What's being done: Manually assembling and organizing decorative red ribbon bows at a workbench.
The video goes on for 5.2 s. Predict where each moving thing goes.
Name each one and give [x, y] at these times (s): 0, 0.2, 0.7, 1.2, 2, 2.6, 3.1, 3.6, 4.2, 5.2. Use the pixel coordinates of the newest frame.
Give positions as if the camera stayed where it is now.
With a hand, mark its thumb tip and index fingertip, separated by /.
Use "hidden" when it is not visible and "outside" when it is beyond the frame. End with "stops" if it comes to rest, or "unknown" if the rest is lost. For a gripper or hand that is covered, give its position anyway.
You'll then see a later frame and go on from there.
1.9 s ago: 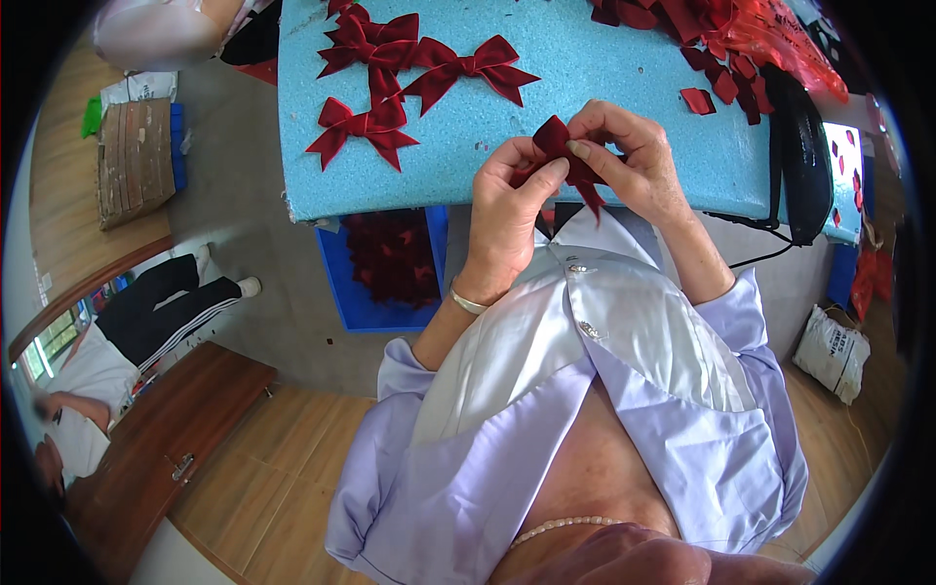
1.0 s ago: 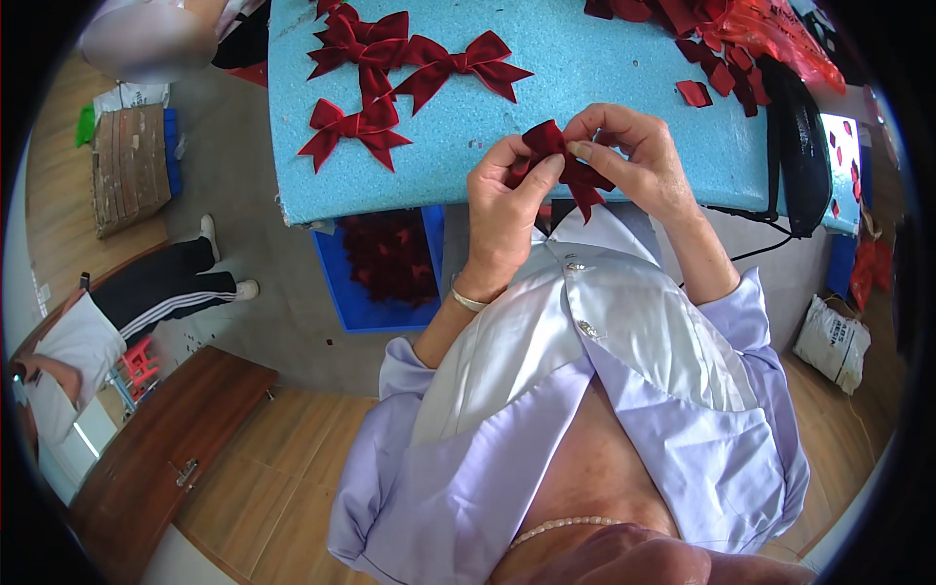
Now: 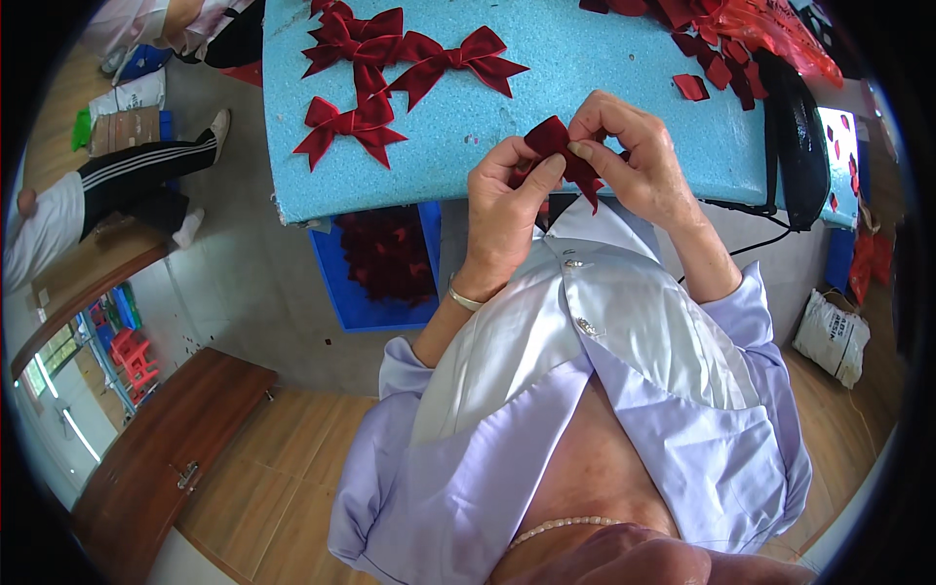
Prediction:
dark red velvet ribbon bow: [565, 155] [567, 161] [558, 163] [565, 169] [558, 158] [546, 152] [541, 153] [549, 151] [555, 159] [572, 152]
left hand: [557, 160]/[554, 157] [559, 165]/[553, 162] [555, 160]/[551, 159] [570, 178]/[561, 158] [544, 156]/[545, 161] [535, 152]/[534, 142] [538, 152]/[537, 141] [531, 149]/[532, 142] [542, 146]/[545, 147] [551, 150]/[542, 135]
right hand: [586, 147]/[587, 142] [588, 153]/[592, 152] [578, 154]/[593, 149] [574, 156]/[587, 154] [579, 171]/[584, 155] [566, 162]/[564, 142] [562, 146]/[570, 143] [560, 155]/[566, 146] [570, 169]/[578, 152] [602, 144]/[592, 129]

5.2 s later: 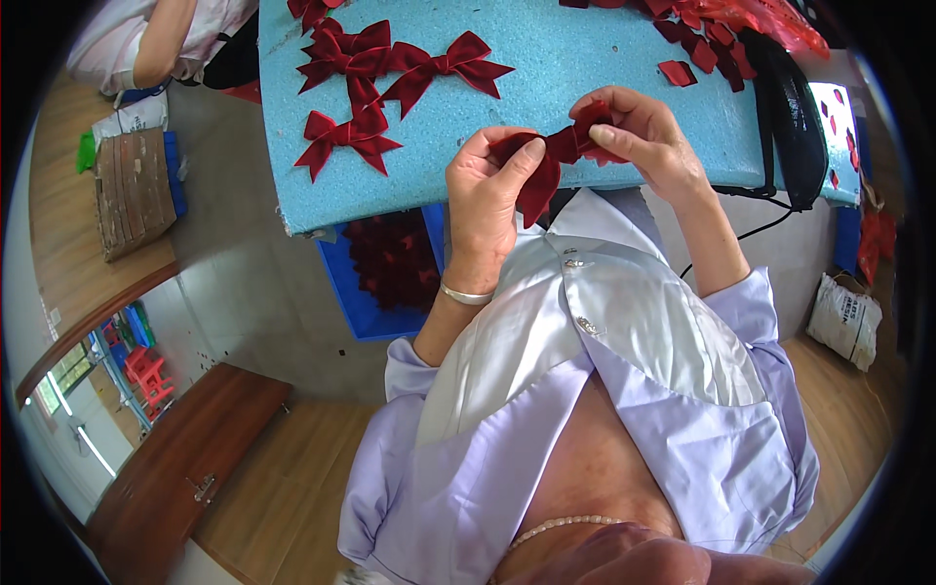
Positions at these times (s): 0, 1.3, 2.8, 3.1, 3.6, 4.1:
dark red velvet ribbon bow: [562, 146] [579, 157] [584, 156] [585, 165] stops
left hand: [541, 145]/[532, 131] [570, 159]/[571, 144] [585, 145]/[588, 148] [583, 144]/[588, 152] [587, 158]/[589, 151] [594, 158]/[590, 152]
right hand: [590, 135]/[581, 122] [620, 154]/[610, 151] [600, 150]/[602, 155] [617, 157]/[623, 161] [609, 162]/[616, 157] [610, 163]/[612, 167]

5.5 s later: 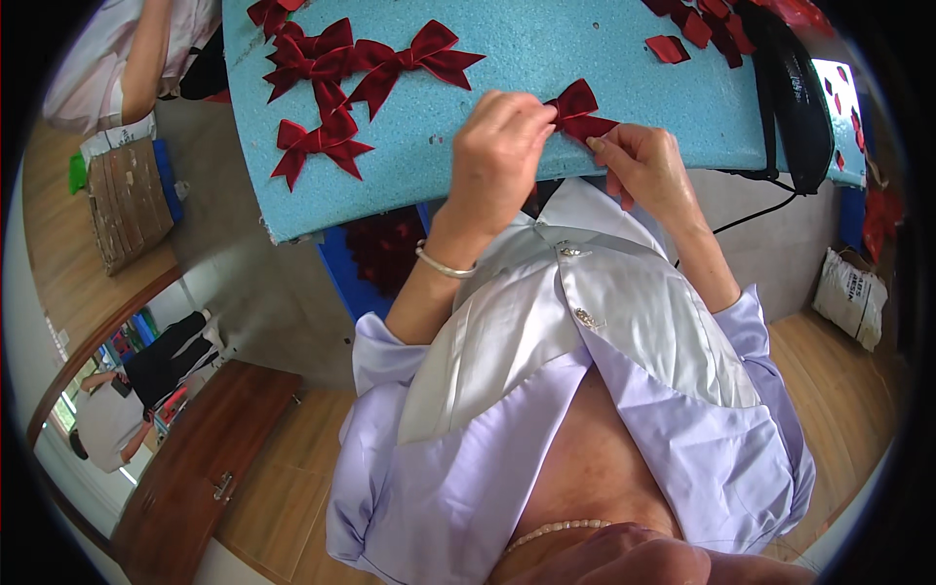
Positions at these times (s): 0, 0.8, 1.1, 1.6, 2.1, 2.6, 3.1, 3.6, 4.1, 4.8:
left hand: [544, 127]/[547, 113] [564, 127]/[562, 115] [567, 134]/[560, 122] [533, 169]/[535, 149] [507, 105]/[504, 88] [512, 84]/[506, 75] [515, 118]/[508, 108] [570, 134]/[562, 125] [566, 135]/[555, 121] [570, 132]/[556, 119]
right hand: [594, 138]/[604, 164] [602, 132]/[614, 124] [608, 138]/[612, 137] [597, 155]/[580, 131] [594, 155]/[559, 115] [598, 165]/[553, 118] [610, 138]/[589, 110] [598, 108]/[605, 101] [610, 117]/[609, 92] [597, 130]/[590, 106]

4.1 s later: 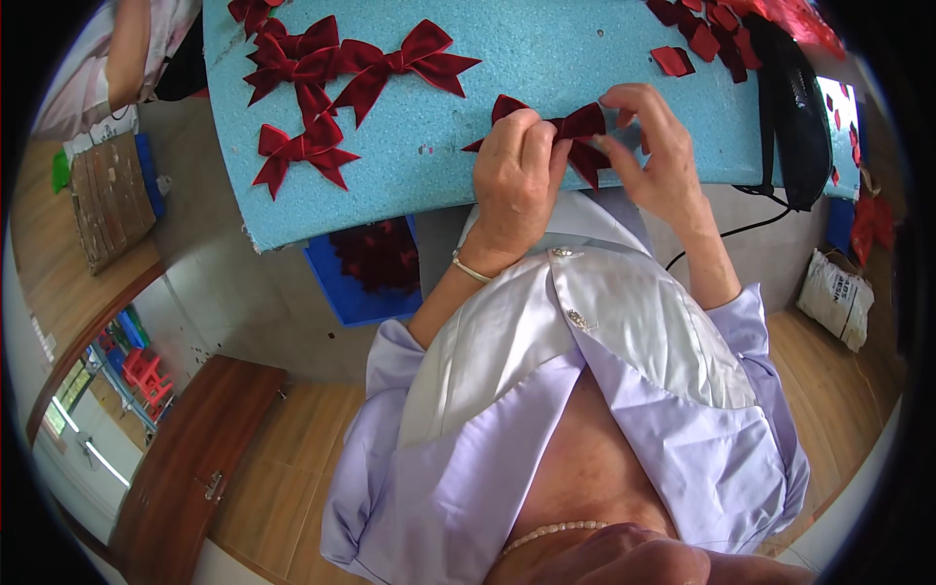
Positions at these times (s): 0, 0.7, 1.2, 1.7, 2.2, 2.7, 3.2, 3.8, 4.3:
left hand: [562, 145]/[551, 132] [565, 142]/[553, 130] [562, 142]/[553, 137] [562, 143]/[555, 144] [563, 144]/[556, 148] [564, 147]/[556, 144] [565, 145]/[555, 144] [531, 136]/[524, 118] [554, 144]/[556, 101]
right hand: [609, 129]/[609, 104] [594, 141]/[589, 118] [589, 135]/[587, 118] [593, 122]/[602, 119] [591, 117]/[600, 110] [589, 122]/[598, 118] [593, 117]/[600, 115] [592, 113]/[601, 116] [593, 107]/[588, 105]

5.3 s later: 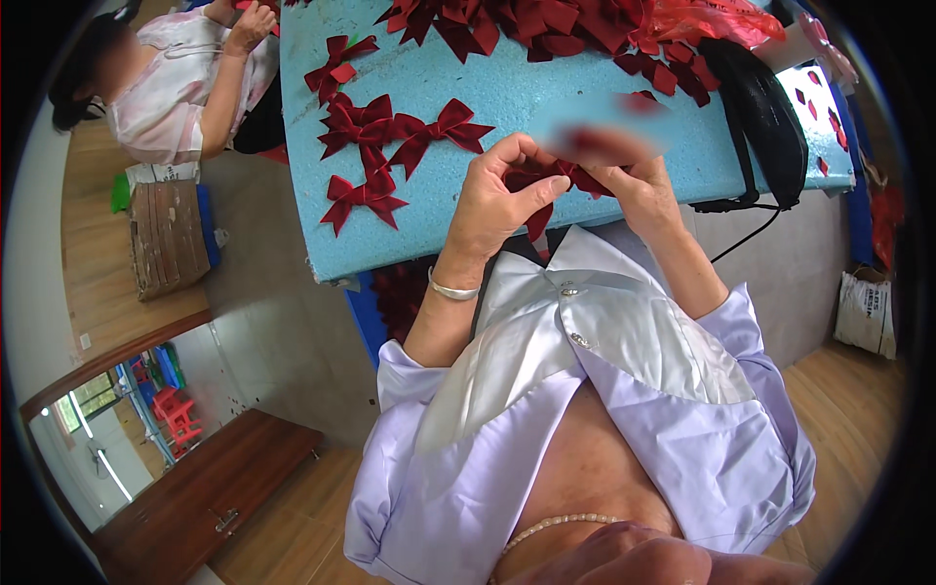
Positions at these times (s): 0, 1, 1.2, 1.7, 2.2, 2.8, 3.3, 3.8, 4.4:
dark red velvet ribbon bow: [563, 173] [569, 180] [570, 180] [571, 190] [572, 187] [572, 189] [572, 177] [560, 194] [563, 202]
left hand: [565, 184]/[556, 160] [564, 162]/[568, 155] [555, 156]/[557, 150] [557, 162]/[564, 159] [579, 187]/[570, 166] [579, 195]/[572, 176] [535, 201]/[521, 143] [548, 186]/[538, 179] [566, 200]/[558, 178]
right hand: [583, 159]/[574, 150] [586, 159]/[581, 146] [595, 159]/[590, 154] [586, 178]/[592, 174] [590, 177]/[592, 172] [591, 165]/[595, 164] [607, 141]/[603, 146] [579, 172]/[580, 179] [546, 152]/[555, 169]

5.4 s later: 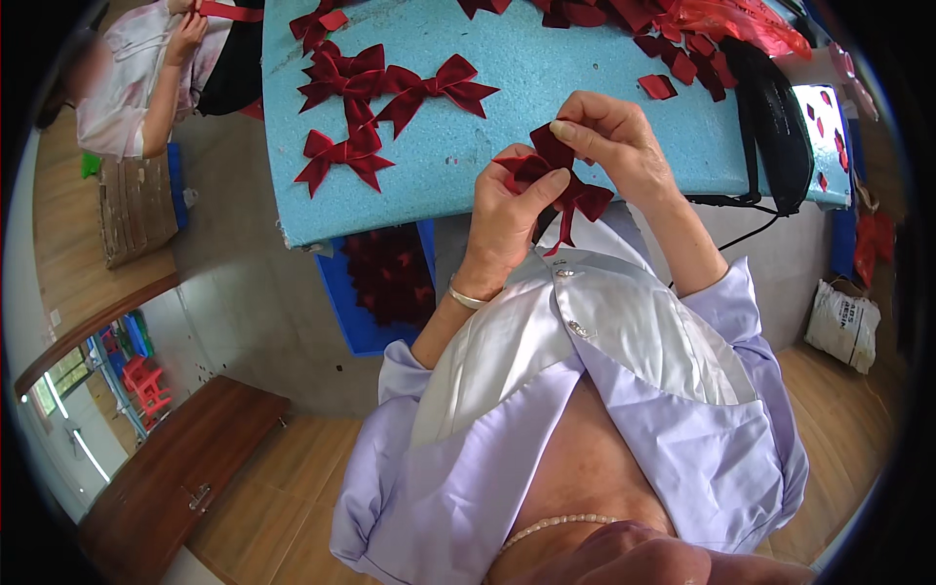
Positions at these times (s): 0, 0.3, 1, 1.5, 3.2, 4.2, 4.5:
dark red velvet ribbon bow: [566, 183] [558, 180] [557, 182] [556, 174] [548, 185] [553, 195] [552, 203]
left hand: [562, 178]/[553, 159] [550, 171]/[541, 153] [545, 169]/[539, 156] [484, 147]/[517, 148] [546, 182]/[536, 165] [560, 202]/[556, 190] [567, 218]/[559, 194]
right hand: [555, 131]/[560, 140] [571, 132]/[569, 136] [555, 136]/[560, 141] [546, 132]/[550, 136] [588, 164]/[586, 180] [593, 196]/[577, 196] [601, 214]/[586, 212]

